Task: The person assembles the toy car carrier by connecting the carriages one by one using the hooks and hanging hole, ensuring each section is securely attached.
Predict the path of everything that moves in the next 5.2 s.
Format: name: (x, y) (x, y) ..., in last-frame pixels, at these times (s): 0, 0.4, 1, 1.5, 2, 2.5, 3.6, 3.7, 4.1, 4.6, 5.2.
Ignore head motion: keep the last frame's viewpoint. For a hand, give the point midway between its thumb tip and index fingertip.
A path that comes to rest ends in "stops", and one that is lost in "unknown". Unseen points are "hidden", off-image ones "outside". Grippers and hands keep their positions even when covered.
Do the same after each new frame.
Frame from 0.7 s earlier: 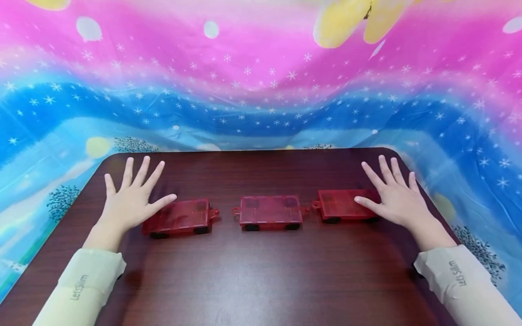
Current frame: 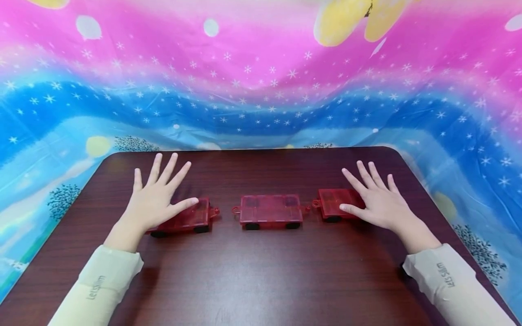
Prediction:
left hand: (195, 181) (216, 187) unknown
right hand: (346, 187) (337, 195) (330, 204) (331, 206) (332, 207) (332, 206) (329, 208) (327, 208) (323, 208) stops

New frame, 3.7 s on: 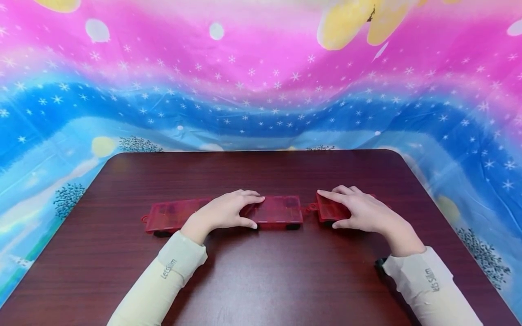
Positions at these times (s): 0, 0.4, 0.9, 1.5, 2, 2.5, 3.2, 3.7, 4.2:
left hand: (263, 214) (262, 213) (261, 213) (253, 208) (230, 203) (207, 206) (201, 216) (203, 216) (206, 216)
right hand: (329, 209) (325, 210) (323, 211) (324, 212) (310, 206) (284, 206) (267, 214) stops

